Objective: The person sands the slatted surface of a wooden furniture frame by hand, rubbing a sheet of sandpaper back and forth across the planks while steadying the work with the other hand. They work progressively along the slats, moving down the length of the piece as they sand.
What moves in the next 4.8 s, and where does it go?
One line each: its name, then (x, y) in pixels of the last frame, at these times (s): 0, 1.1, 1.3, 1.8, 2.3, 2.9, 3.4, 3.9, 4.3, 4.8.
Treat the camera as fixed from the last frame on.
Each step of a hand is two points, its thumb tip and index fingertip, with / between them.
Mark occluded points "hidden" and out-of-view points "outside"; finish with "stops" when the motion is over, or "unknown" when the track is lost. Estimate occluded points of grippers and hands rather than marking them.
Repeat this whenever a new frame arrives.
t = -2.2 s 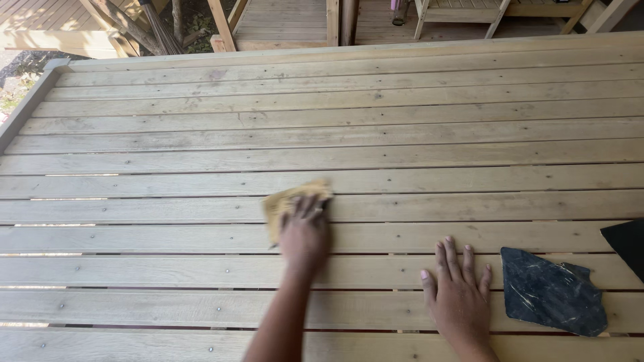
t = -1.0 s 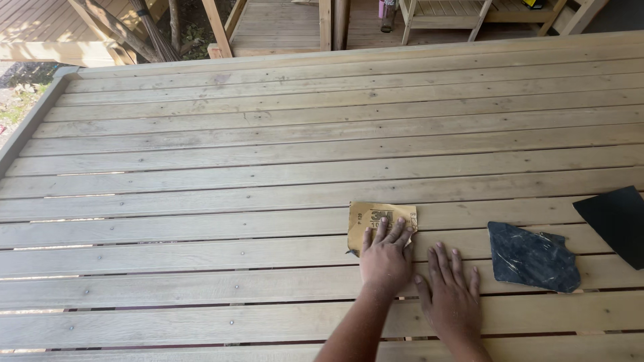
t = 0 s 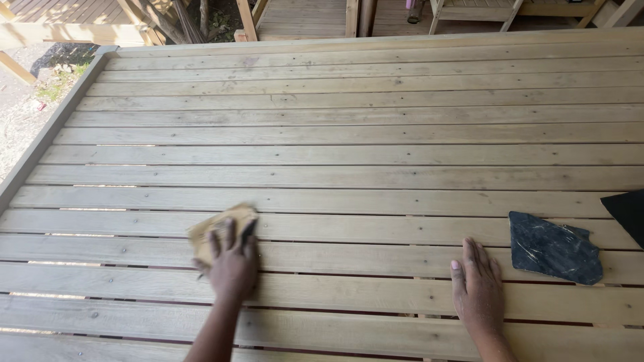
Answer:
tan-backed sandpaper sheet: (222, 233) (408, 312) (393, 323) (417, 356) outside outside (613, 343) (427, 344) outside outside
left hand: (253, 235)/(252, 220) (440, 345)/(438, 315) outside/(420, 338) outside outside outside outside outside outside outside
right hand: (455, 262)/(469, 239) (459, 337)/(463, 299) (474, 358)/(471, 315) outside/(557, 343) outside outside outside outside outside outside

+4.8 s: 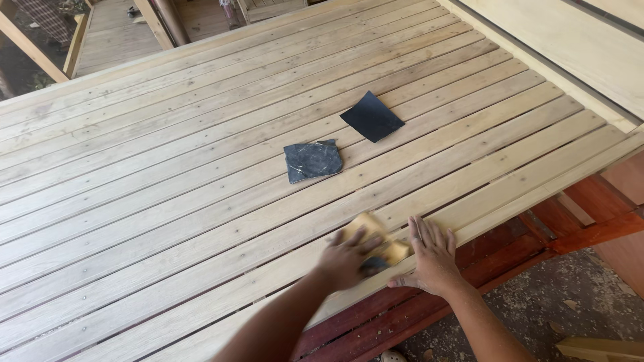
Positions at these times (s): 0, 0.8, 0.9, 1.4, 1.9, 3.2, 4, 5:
tan-backed sandpaper sheet: (372, 243) (336, 243) (372, 223) (294, 259) (366, 230) (247, 282) (257, 273) (298, 250)
left hand: (380, 273)/(388, 252) (337, 273)/(345, 259) (378, 252)/(386, 237) (297, 293)/(304, 276) (373, 256)/(375, 235) (247, 301)/(251, 270) (264, 285)/(269, 267) (306, 271)/(312, 249)

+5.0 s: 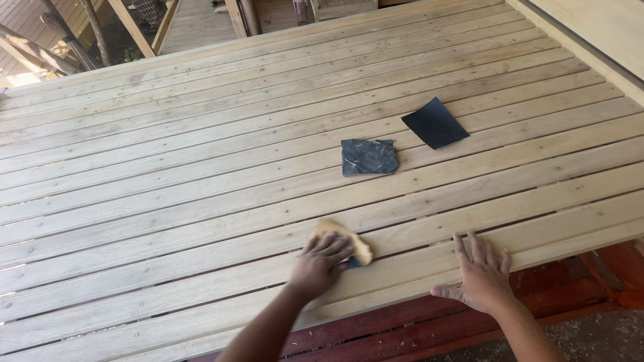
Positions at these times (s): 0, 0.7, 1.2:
tan-backed sandpaper sheet: (340, 243) (232, 254) (353, 224)
left hand: (345, 265)/(354, 245) (254, 268)/(259, 243) (367, 252)/(375, 239)

